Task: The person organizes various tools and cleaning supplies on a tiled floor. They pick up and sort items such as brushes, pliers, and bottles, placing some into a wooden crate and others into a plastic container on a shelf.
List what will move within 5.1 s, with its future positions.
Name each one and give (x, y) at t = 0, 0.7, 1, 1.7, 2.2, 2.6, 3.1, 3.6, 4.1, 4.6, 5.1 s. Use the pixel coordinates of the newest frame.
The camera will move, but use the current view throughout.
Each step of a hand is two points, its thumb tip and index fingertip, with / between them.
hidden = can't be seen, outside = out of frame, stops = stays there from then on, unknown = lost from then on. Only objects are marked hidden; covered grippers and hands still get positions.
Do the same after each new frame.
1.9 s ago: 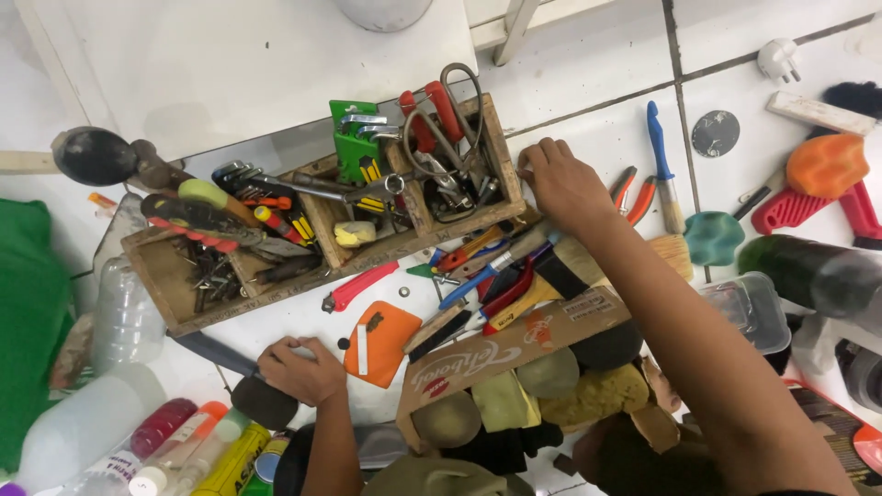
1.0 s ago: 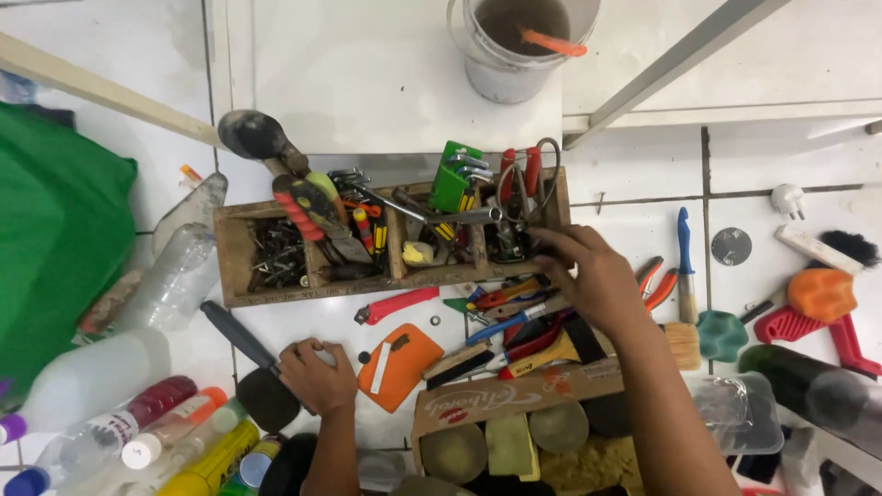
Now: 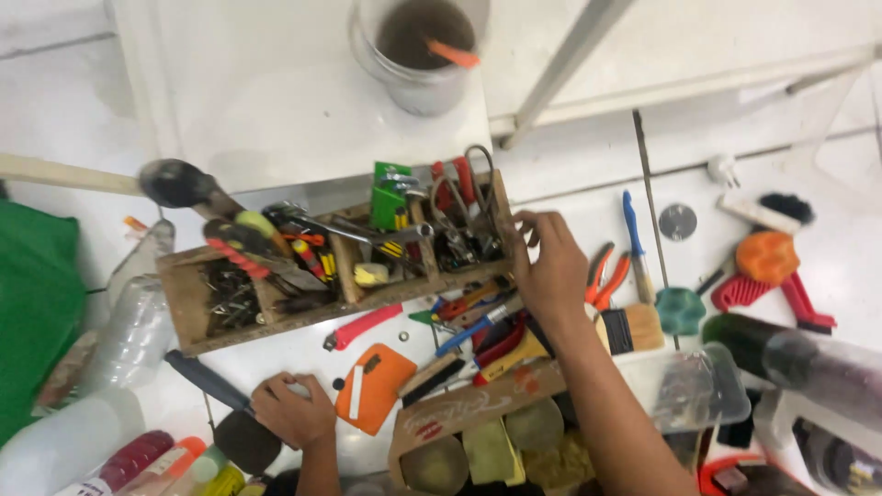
plastic tub of tape rolls: outside outside outside outside outside outside (366, 467) (361, 442) outside hidden hidden
cardboard box of sponges: (503, 441) (503, 441) (511, 439) (493, 469) (494, 456) (518, 427) stops
left hand: (293, 380)/(292, 382) (295, 376)/(288, 384) (324, 393)/(316, 386) outside outside outside outside outside unknown
right hand: (515, 230)/(514, 220) (560, 359)/(549, 352) (552, 388)/(540, 377) outside outside outside/(351, 472) (343, 452)/(373, 444) (365, 455)/(418, 460) unknown

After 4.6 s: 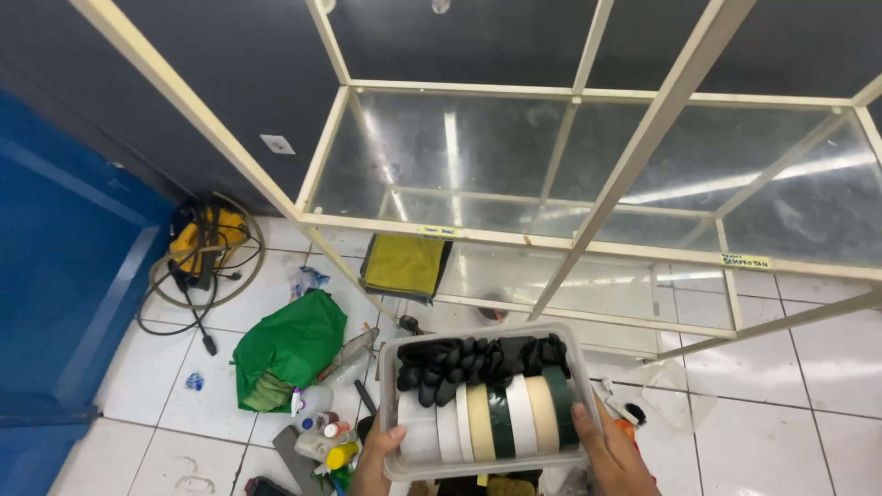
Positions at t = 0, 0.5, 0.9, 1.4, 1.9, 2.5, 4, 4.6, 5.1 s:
plastic tub of tape rolls: (488, 401) (476, 233) (489, 168) (494, 161) (503, 159) stops
cardboard box of sponges: (489, 485) (489, 485) (489, 485) (489, 485) (489, 485) (489, 485) (487, 459) (461, 448) (446, 440)
left hand: (397, 422)/(403, 395) (379, 235)/(387, 238) (417, 153)/(418, 164) (425, 149)/(426, 159) (409, 225)/(386, 189) (398, 425)/(388, 408) (439, 444)/(437, 437) (411, 435)/(411, 437) (372, 418)/(375, 433)
right hand: (568, 392)/(578, 385) (570, 223)/(560, 217) (557, 141)/(566, 162) (558, 137)/(569, 156) (488, 216)/(509, 194) (448, 401)/(447, 374) (530, 449)/(521, 439) (509, 431)/(500, 425) (503, 405)/(508, 404)

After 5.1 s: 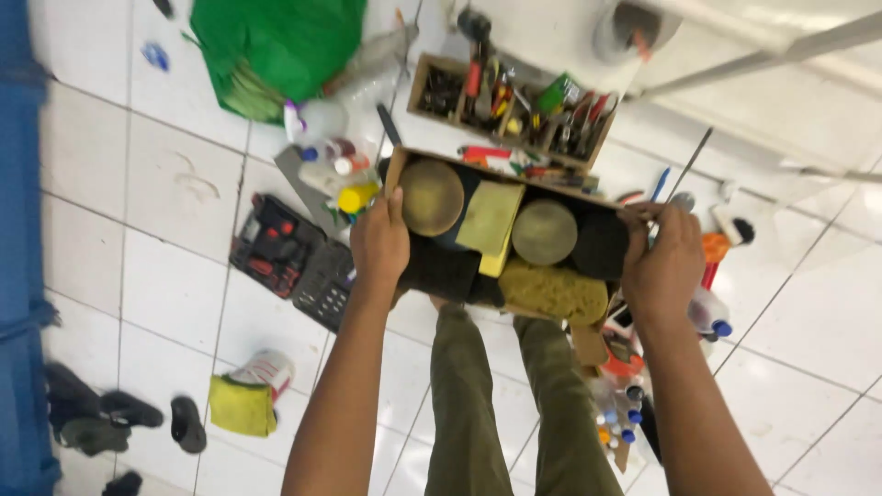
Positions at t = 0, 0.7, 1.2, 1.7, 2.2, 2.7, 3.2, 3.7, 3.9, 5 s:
cardboard box of sponges: (507, 241) outside hidden hidden hidden hidden hidden hidden hidden hidden
left hand: (393, 186)/(396, 203) (107, 241)/(201, 218) unknown

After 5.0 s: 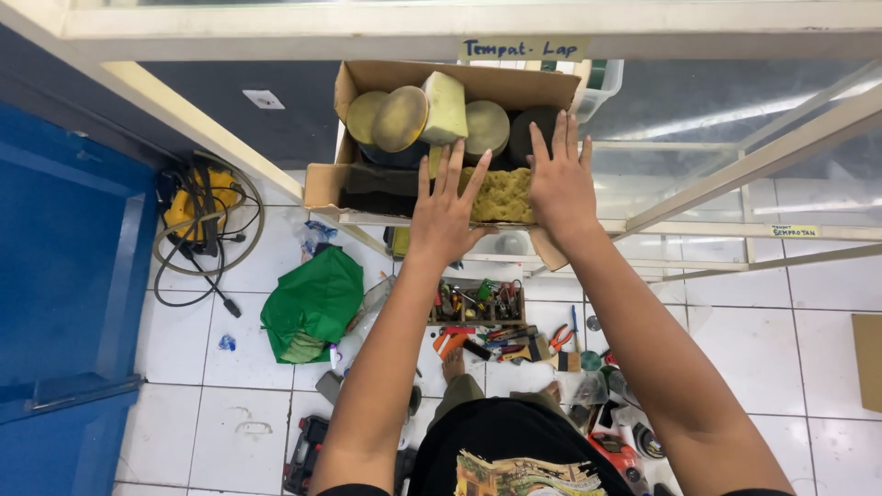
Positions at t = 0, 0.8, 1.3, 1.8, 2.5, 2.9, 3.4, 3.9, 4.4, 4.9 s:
plastic tub of tape rolls: (590, 85) (590, 85) (542, 40) (640, 123) (634, 132) (617, 130) (619, 113) (616, 121) (622, 118) hidden
cardboard box of sponges: (455, 145) (453, 158) (450, 157) (452, 155) (452, 142) (447, 120) (445, 86) (438, 99) (449, 117) hidden
left hand: (494, 230)/(491, 152) (496, 230)/(496, 156) (495, 223)/(489, 152) (496, 219)/(489, 155) (490, 217)/(485, 158) (490, 182)/(478, 124) (492, 160)/(475, 121) (496, 149)/(474, 91) (498, 269)/(473, 235) (466, 426)/(444, 404)
right hand: (530, 156)/(536, 123) (566, 176)/(561, 175) (577, 113)/(580, 114) (576, 158)/(588, 150) (568, 178)/(581, 167) (553, 139)/(568, 134) (564, 118)/(573, 140) (528, 125)/(550, 95) (529, 251)/(530, 216) (487, 411)/(478, 388)

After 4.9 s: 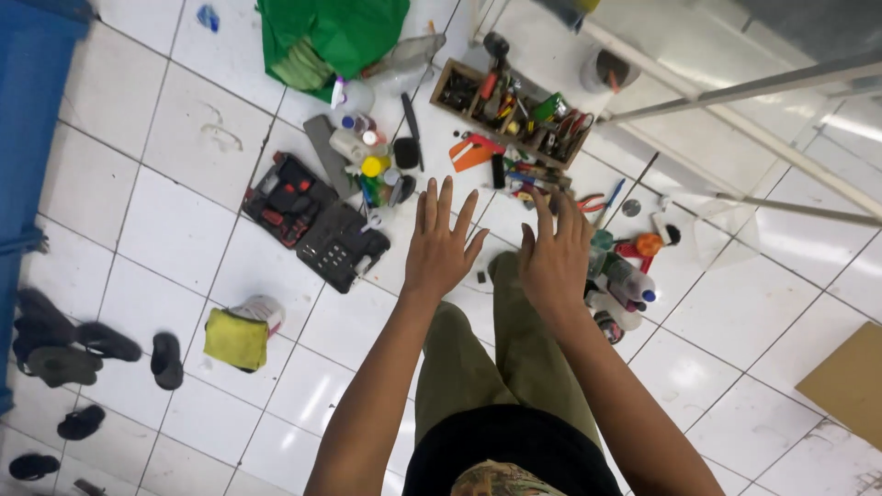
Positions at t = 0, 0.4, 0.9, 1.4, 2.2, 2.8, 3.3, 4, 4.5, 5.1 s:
empty clear plastic container: hidden (571, 255) (571, 255) (571, 255) (571, 255) (571, 255) (567, 255) (484, 220) (482, 216) (487, 244)
worn dark paintbrush: hidden hidden hidden hidden (552, 278) (552, 278) (546, 276) (504, 258) stops
orange and grey utility knife: hidden hidden hidden hidden hidden hidden (554, 264) (502, 237) (500, 244) (500, 244)
slim blue paintbrush with silver band: hidden hidden hidden hidden hidden hidden hidden hidden (532, 196) (515, 204)
left hand: (489, 230)/(476, 192) (392, 303)/(378, 276) (359, 307)/(343, 287) (432, 275)/(426, 255) (491, 251)/(494, 240) (514, 271)/(516, 260) (518, 277)/(520, 269) (494, 262)/(496, 254) (513, 230)/(527, 227) (526, 207)/(545, 186)
right hand: (527, 225)/(537, 189) (414, 295)/(413, 269) (364, 299)/(356, 277) (453, 276)/(454, 256) (521, 252)/(533, 243) (523, 285)/(528, 273) (528, 285)/(541, 274) (503, 268)/(506, 256) (543, 241)/(555, 221) (544, 212)/(554, 190)

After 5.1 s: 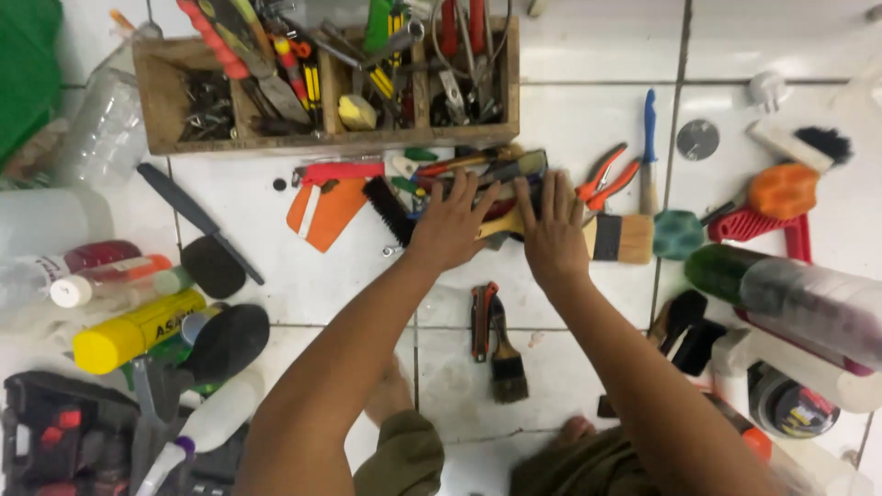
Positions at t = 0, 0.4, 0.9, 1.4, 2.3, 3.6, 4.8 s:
empty clear plastic container: (427, 282) (427, 282) (427, 282) (427, 282) (427, 282) (427, 282) outside
teal foam pad: (678, 234) (678, 234) (678, 234) (678, 234) (678, 234) (553, 208) (307, 316)
yellow paintbrush with red tip: (507, 223) (496, 263) (488, 315) (488, 315) (488, 315) (457, 339) (409, 382)
wide wooden paintbrush with tan bristles: (609, 238) (602, 259) (589, 268) stops
blue paintbrush with black bristles: (517, 168) (517, 168) (517, 168) (498, 180) (456, 207) stops
maroon paintbrush with pale blue bristles: (483, 224) (488, 238) (493, 254) (481, 263) stops
slim blue paintbrush with silver band: (451, 254) (440, 271) (429, 291) (419, 275) stops
black bristle scrub brush: (389, 209) (389, 209) (370, 238) (357, 248) stops
amber-handled paintbrush: (475, 158) (475, 158) (475, 158) (482, 159) (423, 190) stops
orange-handled pliers: (602, 182) (602, 182) (602, 182) (599, 183) (542, 210) stops
left hand: (485, 243)/(497, 183) (464, 275)/(487, 232) (484, 269)/(486, 235) (443, 193)/(453, 162) (529, 239)/(529, 215) (452, 343)/(462, 327) (299, 426)/(309, 388)
right hand: (525, 234)/(520, 180) (512, 271)/(507, 230) (500, 280)/(507, 258) (573, 244)/(591, 203) (610, 272)/(603, 223) (554, 235)/(555, 209) (293, 320)/(283, 307)

